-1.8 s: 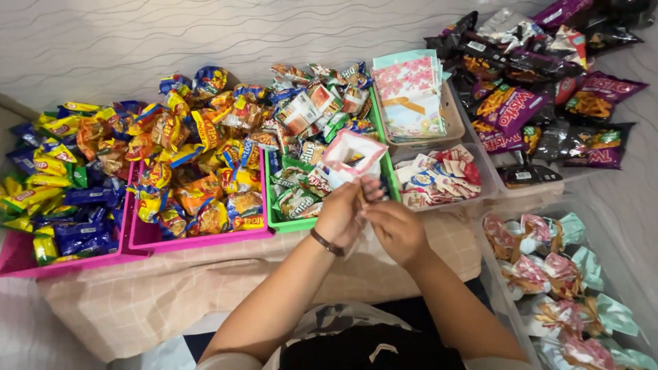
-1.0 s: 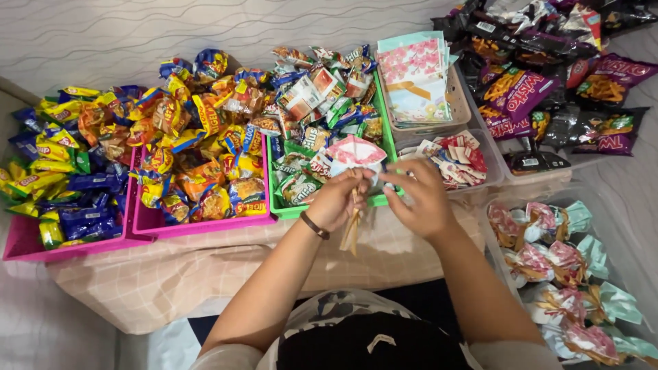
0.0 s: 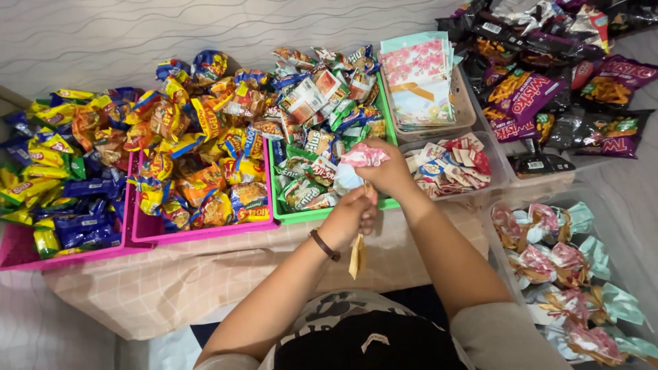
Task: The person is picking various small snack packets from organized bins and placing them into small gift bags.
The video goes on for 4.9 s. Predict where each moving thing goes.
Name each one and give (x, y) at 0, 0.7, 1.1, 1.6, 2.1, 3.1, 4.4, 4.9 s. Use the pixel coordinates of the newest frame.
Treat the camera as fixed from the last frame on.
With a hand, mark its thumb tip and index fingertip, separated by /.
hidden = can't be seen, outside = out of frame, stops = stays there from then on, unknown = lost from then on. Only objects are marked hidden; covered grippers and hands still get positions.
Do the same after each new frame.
pink floral drawstring gift bag: (358, 168) (355, 147) (361, 152) (363, 157) (367, 154) (367, 154) (364, 158) (361, 157)
left hand: (371, 195)/(377, 200) (362, 185)/(368, 179) (367, 194)/(366, 194) (368, 206)/(361, 202) (363, 185)/(363, 185) stops
right hand: (357, 174)/(359, 150) (374, 171)/(371, 170) (376, 175)/(372, 174) (372, 181)/(370, 176) (373, 189)/(377, 176) (368, 193)/(374, 185) (372, 198)/(369, 174) (373, 193)/(368, 177)

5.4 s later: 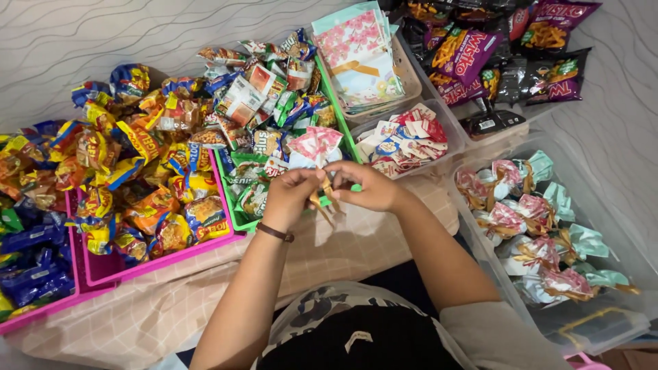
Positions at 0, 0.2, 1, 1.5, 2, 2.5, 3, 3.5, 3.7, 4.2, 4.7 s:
blue and white gift tag: hidden hidden (382, 138) (333, 176) (327, 194) hidden hidden hidden hidden hidden (323, 190)
left hand: (318, 179)/(319, 177) (313, 174)/(315, 175) (313, 174)/(315, 175) (320, 178)/(319, 176) (326, 182)/(323, 178) (326, 188)/(326, 184) (330, 192)/(328, 183) (325, 187)/(324, 179) (324, 187)/(321, 181) (316, 184)/(318, 177) (310, 193)/(310, 184)
right hand: (335, 197)/(324, 171) (376, 148)/(369, 139) (380, 144)/(380, 132) (352, 178)/(339, 163) (345, 189)/(339, 176) (342, 193)/(343, 179) (336, 198)/(336, 177) (346, 182)/(347, 176) (343, 190)/(343, 186) (341, 195)/(339, 188) (330, 181)/(328, 178)

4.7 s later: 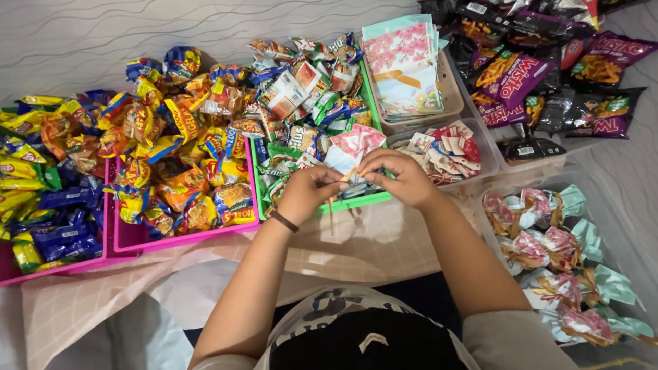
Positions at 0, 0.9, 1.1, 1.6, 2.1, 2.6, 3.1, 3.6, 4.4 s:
left hand: (342, 189)/(342, 180) (345, 173)/(347, 166) (347, 176)/(345, 168) (347, 173)/(355, 171) (352, 177)/(336, 159) (353, 178)/(345, 157) (351, 176)/(341, 160) (354, 179)/(344, 160) (350, 187)/(352, 164)
right hand: (364, 179)/(363, 176) (364, 169)/(363, 162) (362, 167)/(368, 163) (360, 167)/(355, 157) (360, 180)/(357, 169) (368, 170)/(366, 167) (366, 173)/(367, 167) (360, 186)/(358, 173) (367, 188)/(357, 186)

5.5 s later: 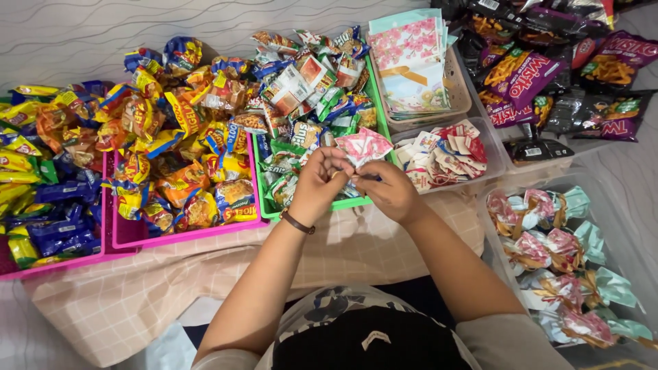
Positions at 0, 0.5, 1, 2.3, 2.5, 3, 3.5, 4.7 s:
pink floral drawstring gift bag: (361, 150) (352, 141) (347, 147) (363, 157) (409, 146) (604, 221) (558, 278) (527, 265)
blue and white gift tag: hidden (347, 182) (341, 185) (369, 186) (409, 174) (575, 235) (535, 284) hidden
left hand: (349, 173)/(343, 154) (334, 147)/(329, 143) (320, 137)/(312, 136) (355, 180)/(348, 147) (345, 180)/(338, 142) (339, 174)/(333, 144) (337, 173)/(334, 145) (335, 170)/(333, 144)
right hand: (357, 179)/(355, 172) (364, 179)/(361, 179) (369, 192)/(370, 187) (366, 163)/(366, 139) (414, 150)/(423, 128) (624, 223)/(635, 215) (565, 281)/(574, 285) (513, 275)/(542, 270)

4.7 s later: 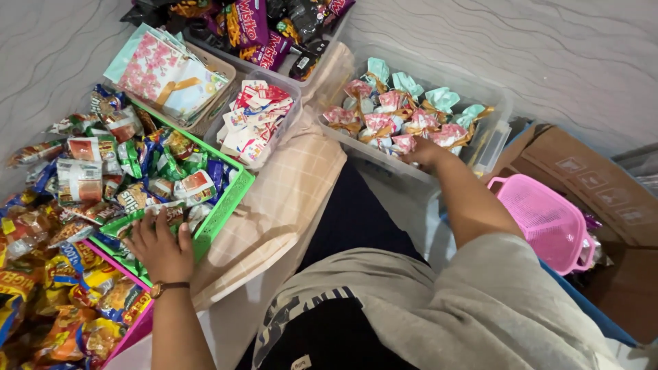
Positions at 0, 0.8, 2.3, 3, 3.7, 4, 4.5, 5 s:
pink floral drawstring gift bag: (168, 76) (168, 76) (159, 80) (147, 182) (198, 254) (209, 236) (197, 219) (210, 234)
left hand: (187, 223)/(164, 207) (192, 226)/(168, 212) (184, 230)/(157, 214) (181, 227)/(99, 213) (133, 269)/(131, 260) (163, 316)/(142, 289) (116, 300)/(68, 285) (188, 274)/(173, 259)
right hand: (395, 162)/(411, 140) (349, 96)/(351, 84) (133, 44)/(128, 37) (121, 147)/(117, 142) (206, 244)/(215, 240) (220, 208)/(235, 214) (212, 241)/(212, 235) (236, 260)/(222, 251)

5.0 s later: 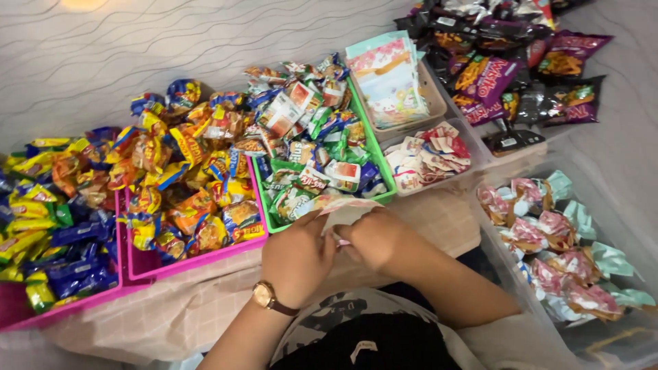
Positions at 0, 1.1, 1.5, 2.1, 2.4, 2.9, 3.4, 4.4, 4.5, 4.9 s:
pink floral drawstring gift bag: (339, 214) (335, 174) (335, 169) (328, 177) (327, 181) (322, 183) (322, 188) (364, 170) (360, 174) (347, 187)
purple and black Twistko snack packet: (485, 78) (485, 78) (482, 79) (495, 88) (489, 96) (514, 107) (504, 109) (392, 126) (381, 137) (353, 151)
left hand: (328, 236)/(323, 216) (307, 194)/(311, 152) (310, 186)/(314, 147) (305, 194)/(308, 156) (303, 200)/(306, 160) (298, 202)/(300, 163) (297, 207)/(301, 169) (358, 186)/(348, 138) (360, 188)/(348, 139) (350, 190)/(329, 146)
right hand: (352, 250)/(346, 235) (526, 84)/(533, 74) (489, 84)/(500, 78) (510, 89)/(519, 80) (478, 118)/(515, 73) (488, 112)/(524, 65) (460, 126)/(503, 88) (392, 151)/(425, 112) (375, 162)/(420, 114) (346, 185)/(374, 122)

